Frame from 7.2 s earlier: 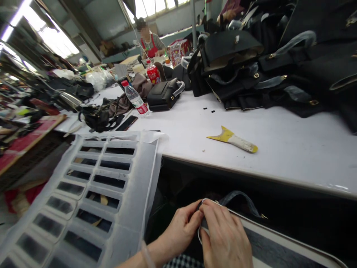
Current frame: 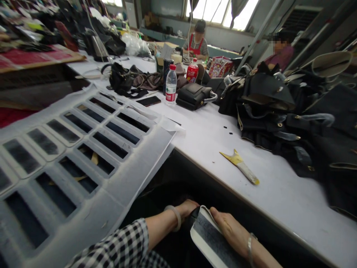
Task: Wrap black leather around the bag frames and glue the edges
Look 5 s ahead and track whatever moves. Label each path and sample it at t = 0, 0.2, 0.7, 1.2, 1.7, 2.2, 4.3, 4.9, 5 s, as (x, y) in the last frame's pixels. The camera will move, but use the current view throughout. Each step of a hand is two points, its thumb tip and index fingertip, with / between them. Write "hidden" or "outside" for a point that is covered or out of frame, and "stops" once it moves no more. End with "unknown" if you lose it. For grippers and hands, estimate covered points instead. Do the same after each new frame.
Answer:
black leather bag with white-edged base frame: (223, 249) (221, 249) (234, 262) (236, 263) (237, 265) (238, 265) (221, 247) (237, 263) (236, 262)
left hand: (204, 207)/(203, 210) (205, 206)/(203, 207) (224, 217)/(212, 215) (220, 222)/(212, 223) (222, 226)/(209, 224) (217, 220)/(205, 220) outside outside outside
right hand: (210, 206)/(209, 231) (208, 208)/(200, 220) (221, 219)/(209, 213) (265, 265)/(247, 245) (243, 242)/(229, 232) outside/(252, 254) outside outside outside

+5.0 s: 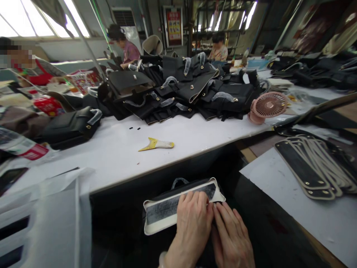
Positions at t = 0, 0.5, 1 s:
left hand: (206, 202)/(208, 207) (201, 208)/(204, 217) (185, 211)/(186, 219)
right hand: (218, 227)/(215, 208) (211, 227)/(208, 209) (199, 227)/(198, 211)

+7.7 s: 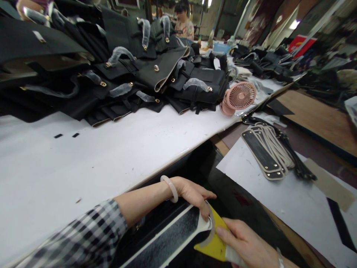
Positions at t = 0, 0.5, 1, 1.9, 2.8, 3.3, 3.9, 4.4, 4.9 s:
black leather bag with white-edged base frame: (165, 244) (167, 243) (164, 247) (156, 259) (166, 245) (172, 239) (168, 251) (171, 244) (167, 242)
yellow forked scraper with taped handle: (220, 243) (218, 245) (211, 247) (229, 248) (198, 194) (201, 188) (205, 182) (210, 193) (207, 189)
right hand: (213, 225)/(214, 238) (209, 226)/(211, 242) (204, 223)/(205, 243) (219, 238)/(210, 260) (196, 192)/(185, 205) unknown

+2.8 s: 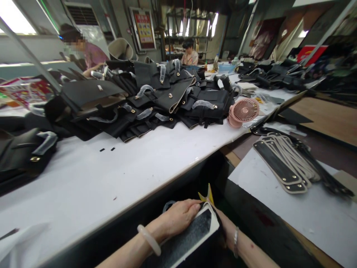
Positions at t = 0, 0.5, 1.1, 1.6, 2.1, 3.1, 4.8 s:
black leather bag with white-edged base frame: (181, 244) (186, 234) (183, 244) (185, 239) (182, 236) (179, 248) (176, 247)
yellow forked scraper with taped handle: (210, 203) (213, 197) (216, 192) (221, 200) (217, 195) (222, 209) hidden
left hand: (203, 205)/(208, 208) (201, 204)/(206, 216) (203, 203)/(206, 214) (200, 205)/(193, 181) (201, 202)/(205, 196) (202, 207)/(205, 207) (208, 206)/(211, 204)

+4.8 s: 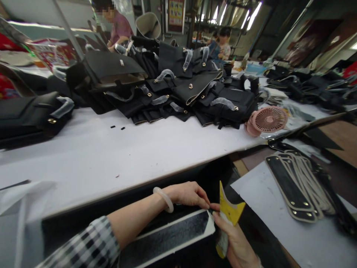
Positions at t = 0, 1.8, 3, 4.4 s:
black leather bag with white-edged base frame: (167, 240) (173, 241) (166, 244) (162, 247)
yellow forked scraper with taped handle: hidden (219, 226) hidden (194, 190)
left hand: (208, 209)/(210, 208) (213, 223)/(211, 215) (206, 206)/(210, 209) (133, 199)/(147, 189)

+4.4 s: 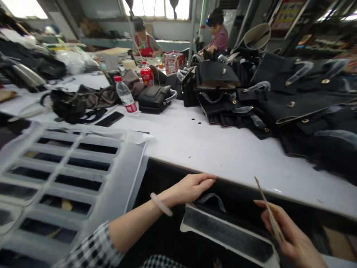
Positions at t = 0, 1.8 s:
yellow forked scraper with taped handle: (270, 214) (190, 194)
right hand: (275, 237)/(259, 203) (178, 195)/(187, 192)

